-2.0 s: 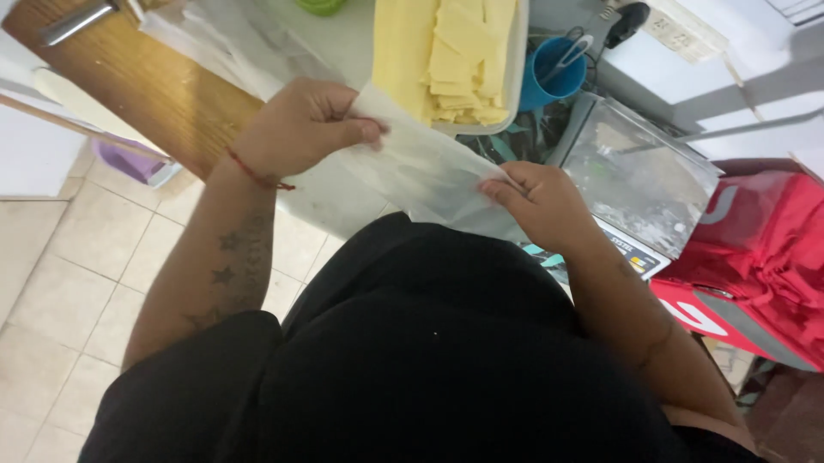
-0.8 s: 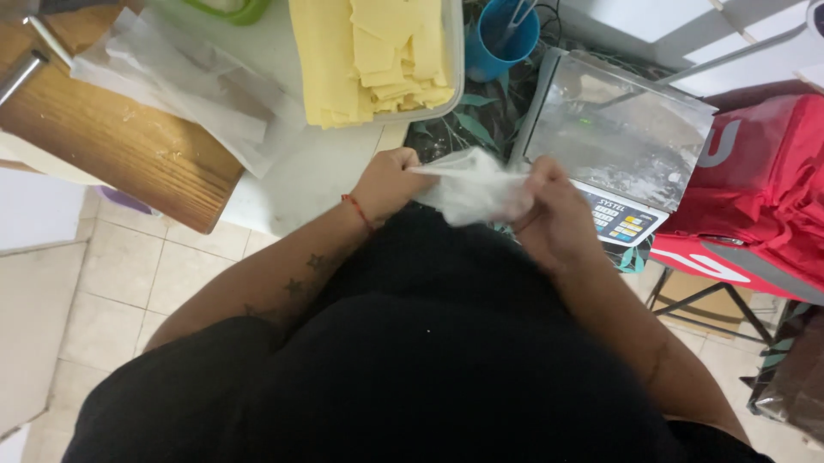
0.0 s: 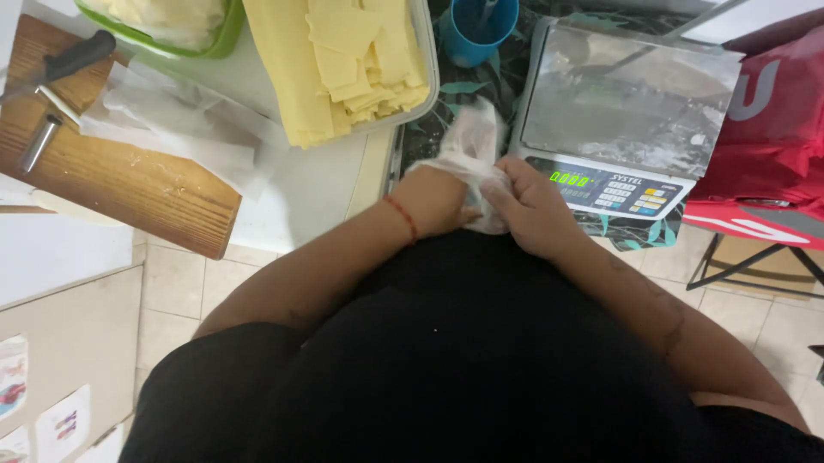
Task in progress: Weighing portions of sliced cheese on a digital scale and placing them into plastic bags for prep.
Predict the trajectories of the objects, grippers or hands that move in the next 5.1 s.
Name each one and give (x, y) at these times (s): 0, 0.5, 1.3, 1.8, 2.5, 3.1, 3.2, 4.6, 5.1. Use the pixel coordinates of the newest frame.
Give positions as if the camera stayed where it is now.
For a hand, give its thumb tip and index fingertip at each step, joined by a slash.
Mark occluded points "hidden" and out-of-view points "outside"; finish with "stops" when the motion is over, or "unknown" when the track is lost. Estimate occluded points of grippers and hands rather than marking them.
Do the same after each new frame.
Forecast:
translucent plastic bag: (469, 161) (473, 172) (483, 168) (482, 168) (473, 173) (461, 174) (463, 176) (463, 155) (502, 149)
bunch of yellow cheese slices: (345, 45) (345, 45) (344, 13) (331, 5) (308, 34) (317, 83) (315, 83) (361, 108) (467, 172)
left hand: (475, 205)/(473, 179) (394, 89)/(378, 73) (345, 38)/(299, 37) (336, 31)/(312, 28) (307, 49)/(293, 17) (314, 65)/(304, 43) (313, 66)/(302, 42) (353, 91)/(335, 51) (465, 184)/(474, 151)
right hand: (492, 185)/(496, 182) (526, 184)/(537, 168) (517, 191)/(526, 171) (517, 190)/(524, 172) (515, 193)/(521, 175) (507, 191)/(514, 172) (508, 189)/(515, 170) (505, 159)/(518, 153) (489, 158)/(494, 156)

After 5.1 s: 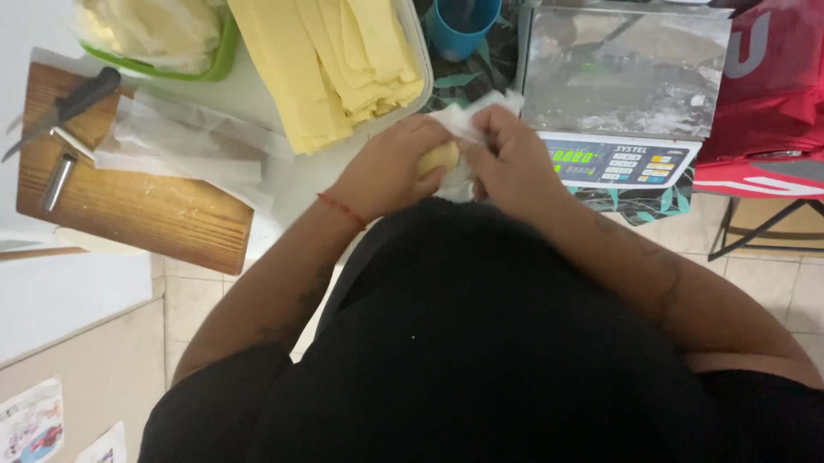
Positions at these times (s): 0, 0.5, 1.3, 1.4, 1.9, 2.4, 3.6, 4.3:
translucent plastic bag: (470, 132) (487, 103) (618, 59) (623, 56) (600, 65) (600, 65) (500, 135) (412, 119)
bunch of yellow cheese slices: (438, 158) (466, 128) (619, 66) (625, 63) (603, 56) (603, 56) (460, 154) (416, 167)
left hand: (440, 172)/(445, 138) (483, 153)/(454, 127) (589, 109)/(590, 53) (584, 113)/(592, 62) (443, 124)/(432, 92) (360, 68)/(351, 51) (481, 157)/(486, 118) (406, 120)/(425, 106)
right hand: (461, 143)/(467, 141) (495, 150)/(500, 153) (642, 88)/(644, 92) (633, 92)/(636, 96) (634, 96)/(635, 99) (628, 134)/(633, 134) (559, 45)/(528, 48) (414, 156)/(391, 109)

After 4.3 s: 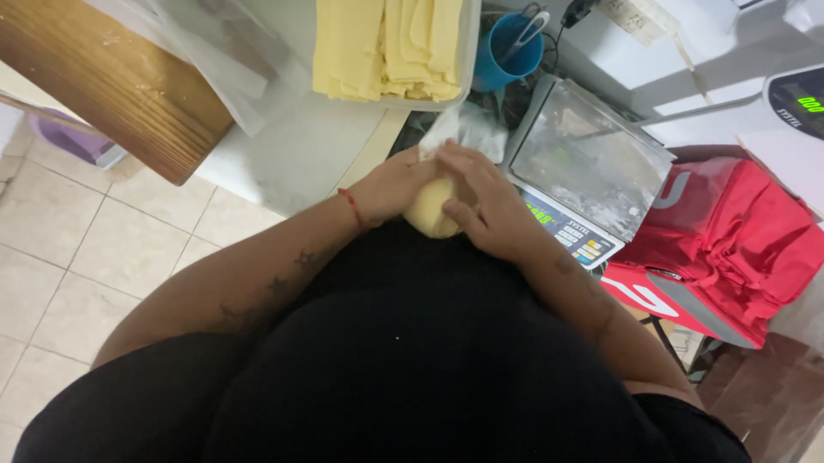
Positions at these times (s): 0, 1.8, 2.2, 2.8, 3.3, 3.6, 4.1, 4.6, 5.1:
translucent plastic bag: (225, 58) (225, 58) (225, 58) (215, 68) (428, 180) (494, 202) (480, 185) (451, 200) (464, 196)
right hand: (447, 203)/(445, 154) (461, 206)/(455, 206) (465, 200)/(458, 200) (380, 199)/(387, 139) (493, 183)/(495, 187) (583, 184)/(574, 189) (548, 210)/(584, 194) (457, 216)/(461, 214) (501, 197)/(506, 201)

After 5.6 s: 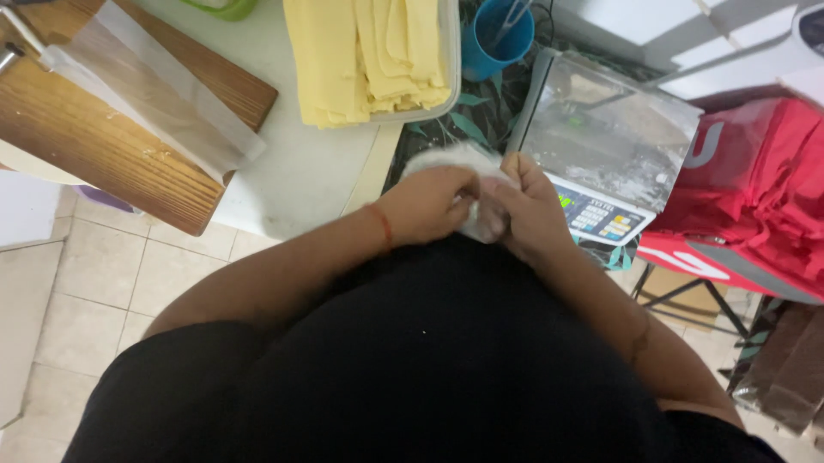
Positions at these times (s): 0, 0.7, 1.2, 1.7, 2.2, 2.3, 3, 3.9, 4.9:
translucent plastic bag: (463, 177) (482, 181) (499, 182) (503, 182) (493, 180) (492, 178) (490, 179) (487, 177) (485, 174)
bunch of yellow cheese slices: (412, 39) (412, 39) (404, 9) outside outside outside (372, 25) (377, 45) (384, 50)
left hand: (468, 206)/(470, 197) (430, 87)/(444, 33) (402, 83)/(406, 52) outside outside outside (396, 55)/(362, 5) (378, 30)/(372, 2) (391, 71)/(363, 17)
right hand: (489, 181)/(506, 185) (506, 192)/(519, 200) (507, 195)/(519, 205) (510, 192)/(519, 197) (504, 190)/(512, 194) (504, 188)/(513, 193) (503, 190)/(517, 195) (497, 185)/(507, 186) (499, 179)/(508, 179)

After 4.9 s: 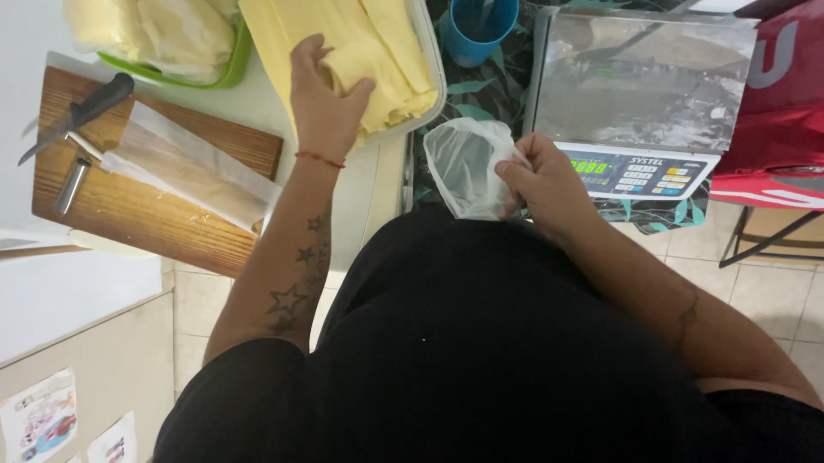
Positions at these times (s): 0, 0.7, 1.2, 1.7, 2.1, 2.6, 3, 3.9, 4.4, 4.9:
translucent plastic bag: (472, 167) (480, 165) (488, 141) (479, 157) (465, 170) (467, 162) (475, 168) (450, 171) (455, 169) (465, 170)
bunch of yellow cheese slices: (353, 67) (470, 160) (472, 138) (462, 160) (450, 168) (453, 160) (480, 165) (468, 166) (460, 166) hidden
folded yellow cheese slices: hidden hidden hidden hidden hidden hidden hidden (321, 95) (439, 148) (462, 162)
left hand: (368, 83)/(326, 41) (464, 180)/(478, 139) (465, 175)/(456, 122) (470, 203)/(444, 140) (443, 218)/(423, 159) (413, 171)/(414, 173) (418, 183)/(415, 186) (301, 73)/(306, 60) (425, 155)/(433, 156) (447, 171)/(456, 161)
right hand: (501, 164)/(511, 162) (497, 136)/(495, 141) (514, 139)/(512, 145) (515, 137)/(515, 141) (509, 143)/(507, 150) (528, 131)/(523, 143) (530, 126)/(527, 130) (511, 143)/(507, 148) (497, 150)/(494, 155) (495, 151)/(493, 155)

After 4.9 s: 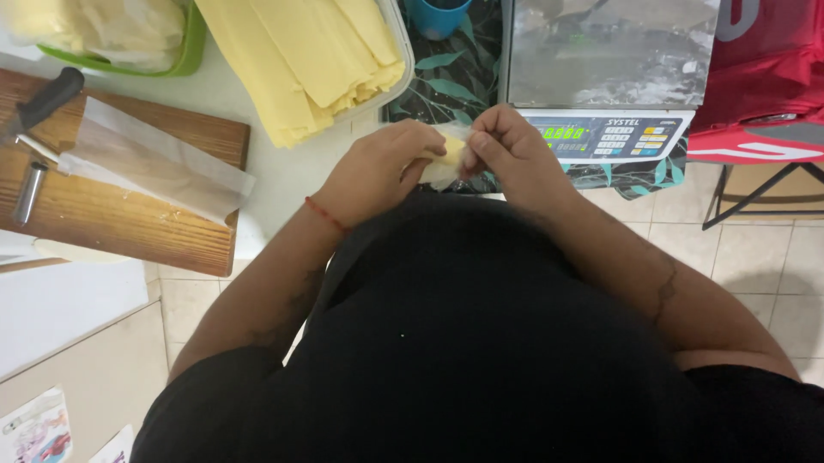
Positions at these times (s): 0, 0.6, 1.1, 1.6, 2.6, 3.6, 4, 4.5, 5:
translucent plastic bag: (447, 157) (485, 122) (586, 59) (553, 58) (546, 35) (543, 32) (542, 41) (540, 42) (529, 68)
folded yellow cheese slices: (444, 149) (474, 120) (578, 56) (552, 48) (552, 48) (552, 54) (552, 56) (540, 68) (530, 80)
left hand: (429, 159)/(437, 148) (468, 162)/(476, 97) (566, 95)/(586, 53) (409, 168)/(401, 138) (533, 76)/(537, 59) (529, 65)/(529, 63) (536, 66)/(532, 55) (531, 71)/(527, 77) (522, 94)/(533, 83)
right hand: (476, 135)/(475, 140) (555, 92)/(553, 98) (641, 64)/(640, 69) (622, 78)/(617, 85) (595, 44)/(598, 42) (534, 79)/(551, 54) (559, 64)/(557, 58) (550, 73)/(553, 53) (552, 95)/(543, 74)

